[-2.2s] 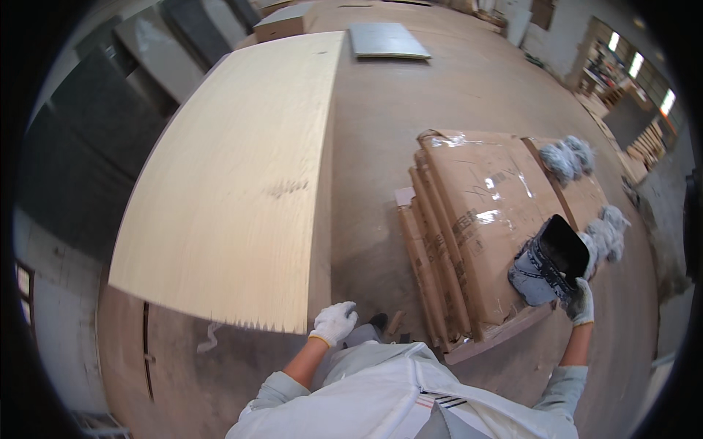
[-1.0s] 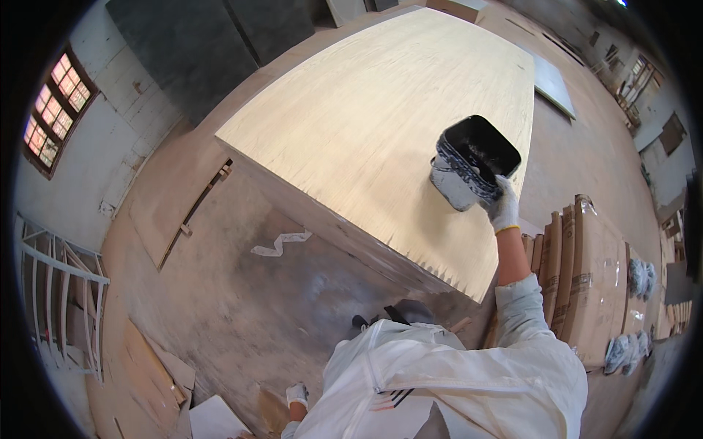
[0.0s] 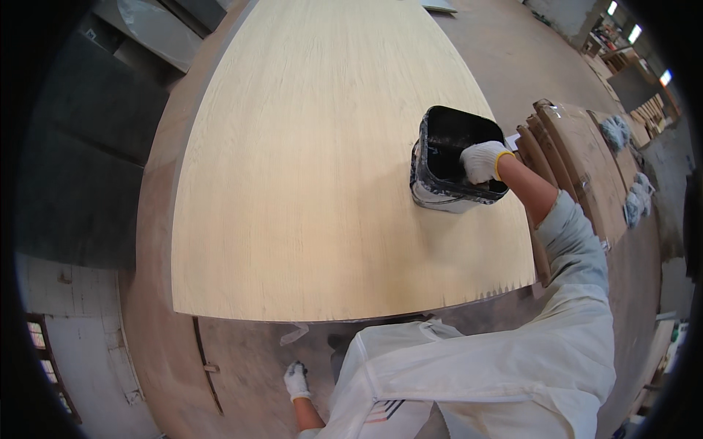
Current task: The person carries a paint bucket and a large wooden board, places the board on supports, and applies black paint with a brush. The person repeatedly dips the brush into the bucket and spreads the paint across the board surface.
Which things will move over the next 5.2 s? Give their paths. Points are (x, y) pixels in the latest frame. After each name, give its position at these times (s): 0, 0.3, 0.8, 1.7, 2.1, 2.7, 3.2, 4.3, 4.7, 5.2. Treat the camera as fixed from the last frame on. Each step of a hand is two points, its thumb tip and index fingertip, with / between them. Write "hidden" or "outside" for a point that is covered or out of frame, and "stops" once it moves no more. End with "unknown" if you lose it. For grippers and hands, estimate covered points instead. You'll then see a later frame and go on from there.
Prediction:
wide black spreader brush: (464, 176) (461, 152) (468, 156) (487, 137) (495, 156) (316, 250) (280, 268) (214, 163) (241, 300) (243, 282)
left hand: (299, 364)/(299, 360) (307, 379)/(305, 379) (215, 351)/(219, 352) (188, 293)/(177, 291) (191, 294)/(179, 292) (190, 289)/(181, 288) (199, 298)/(194, 281) (161, 241)/(166, 239) (166, 253)/(168, 256) (167, 232)/(172, 233)
right hand: (473, 177)/(476, 173) (479, 160)/(478, 152) (500, 165)/(498, 158) (525, 161)/(519, 161) (527, 162)/(522, 159) (347, 289)/(342, 268) (293, 308)/(291, 282) (213, 184)/(219, 176) (230, 313)/(245, 311) (231, 299)/(247, 293)

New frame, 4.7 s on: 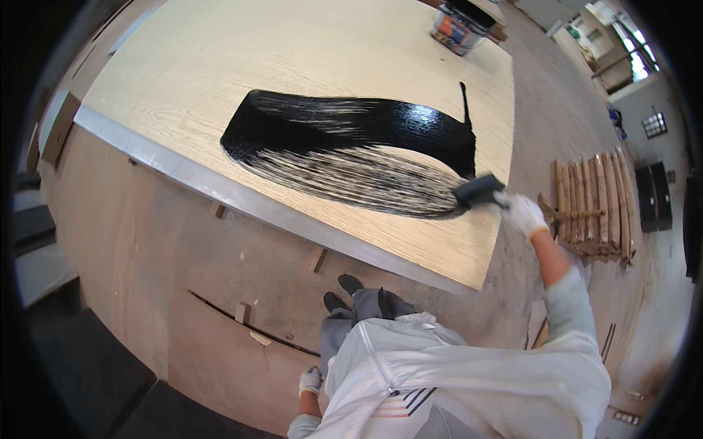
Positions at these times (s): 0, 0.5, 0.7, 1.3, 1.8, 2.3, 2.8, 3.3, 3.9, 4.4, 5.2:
wide black spreader brush: (480, 193) (467, 183) (431, 117) (378, 114) (408, 112) (360, 175) (336, 110) (310, 79) (392, 96) (431, 91) (332, 65)
left hand: (314, 370)/(317, 370) (289, 357)/(291, 353) (311, 372)/(313, 369) (343, 378)/(342, 374) (345, 372)/(344, 368) (299, 349)/(296, 344) (220, 203)/(201, 218) (222, 199)/(205, 214) (217, 197)/(205, 212) (215, 202)/(200, 214) (217, 203)/(200, 217)
right hand: (495, 204)/(490, 192) (482, 198)/(477, 182) (453, 134)/(441, 122) (421, 128)/(403, 119) (434, 130)/(421, 123) (397, 191)/(385, 174) (363, 116)/(360, 112) (310, 95)/(316, 95) (405, 113)/(404, 114) (414, 98)/(414, 101) (337, 77)/(338, 77)

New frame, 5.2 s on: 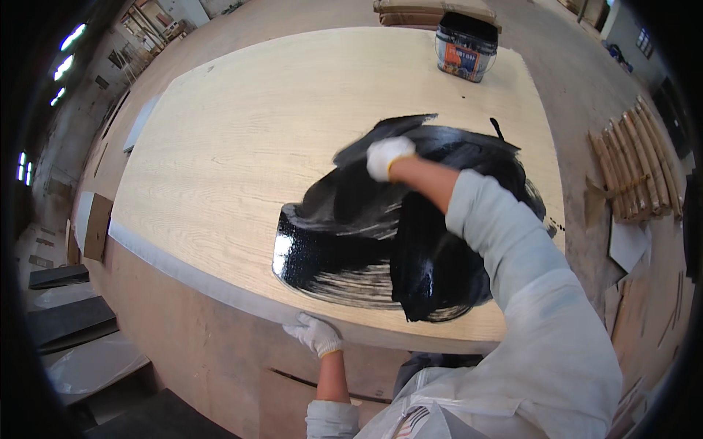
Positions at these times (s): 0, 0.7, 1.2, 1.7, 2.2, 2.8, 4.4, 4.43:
wide black spreader brush: (368, 146) (386, 147) (425, 119) (492, 145) (467, 135) (520, 150) (366, 113) (360, 118)
right hand: (378, 160)/(379, 156) (409, 159)/(410, 158) (431, 134)/(432, 135) (504, 159)/(501, 155) (480, 146)/(480, 142) (541, 165)/(533, 155) (383, 120)/(371, 120) (385, 117)/(372, 118)

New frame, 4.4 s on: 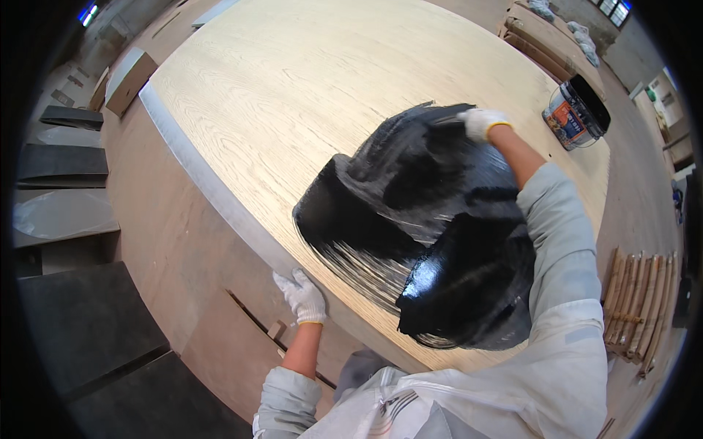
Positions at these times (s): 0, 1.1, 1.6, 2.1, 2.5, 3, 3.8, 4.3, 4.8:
wide black spreader brush: (447, 114) (436, 251) (355, 200) (327, 229) (323, 237) (417, 272) (406, 317) (404, 316) (444, 292)
left hand: (295, 269)/(274, 270) (294, 265)/(273, 266) (316, 302)/(319, 291) outside (346, 419)/(345, 415) (349, 426)/(350, 423) outside/(367, 437) outside outside
right hand: (471, 128)/(457, 121) (486, 266)/(464, 251) (399, 190)/(373, 190) (353, 189)/(334, 202) (346, 195)/(326, 213) (455, 245)/(432, 254) (445, 283)/(422, 301) (440, 281)/(420, 295) (492, 266)/(462, 274)

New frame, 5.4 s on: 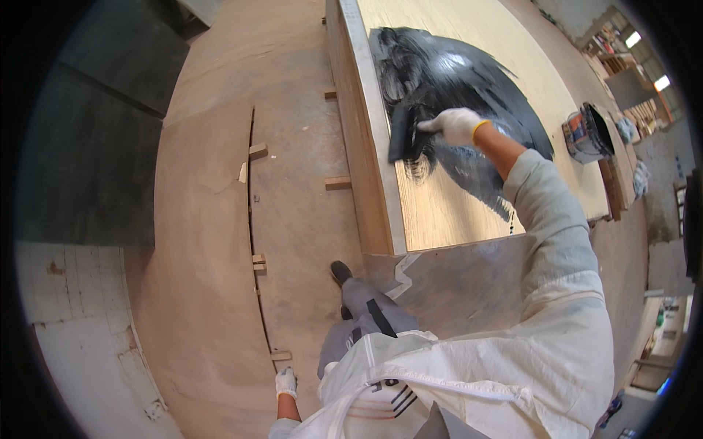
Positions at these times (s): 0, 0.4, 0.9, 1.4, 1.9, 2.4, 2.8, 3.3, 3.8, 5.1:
wide black spreader brush: (404, 132) (396, 125) (412, 198) (411, 166) (461, 141) (447, 161) (433, 189) (422, 238) (428, 227) (422, 222)
left hand: (290, 367)/(292, 365) (340, 389)/(342, 387) (406, 374)/(405, 372) (423, 369)/(420, 365) (467, 369)/(464, 367) (473, 366)/(470, 363) (484, 350)/(479, 348) (505, 339)/(502, 338) stops
right hand: (449, 134)/(423, 128) (431, 120)/(410, 116) (441, 183)/(432, 183) (438, 175)/(427, 161) (489, 135)/(469, 129) (473, 140)/(448, 148) (452, 157)/(433, 174) (433, 193)/(418, 219) (433, 188)/(424, 211) (434, 172)/(416, 201)

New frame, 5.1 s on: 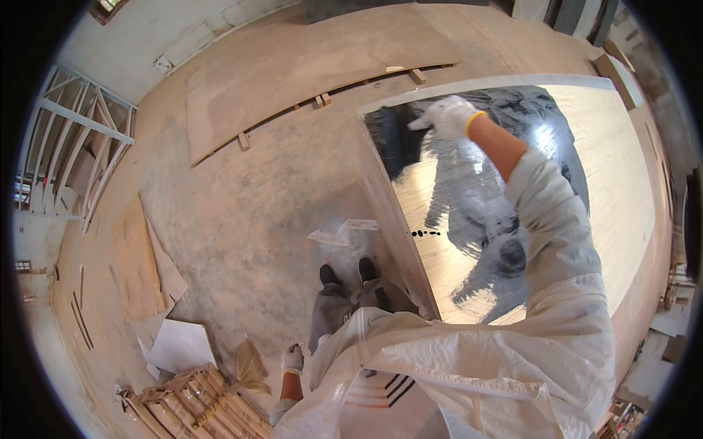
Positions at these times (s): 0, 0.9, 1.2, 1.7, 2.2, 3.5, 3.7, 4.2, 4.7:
wide black spreader brush: (398, 134) (425, 122) (396, 116) (416, 131) (415, 122) (434, 172) (440, 154) (469, 261) (547, 255)
left hand: (297, 344)/(299, 343) (300, 337)/(299, 333) (292, 319)/(293, 316) (292, 329)/(293, 326) (296, 326)/(297, 323) (298, 331)/(299, 328) (301, 334)/(302, 330) (308, 356)/(311, 353) (297, 350)/(299, 348)
right hand: (444, 124)/(414, 124) (443, 140)/(441, 128) (409, 129)/(411, 125) (451, 143)/(438, 130) (445, 130)/(438, 122) (473, 172)/(453, 168) (474, 162)/(457, 154) (504, 281)/(482, 263) (558, 271)/(560, 265)

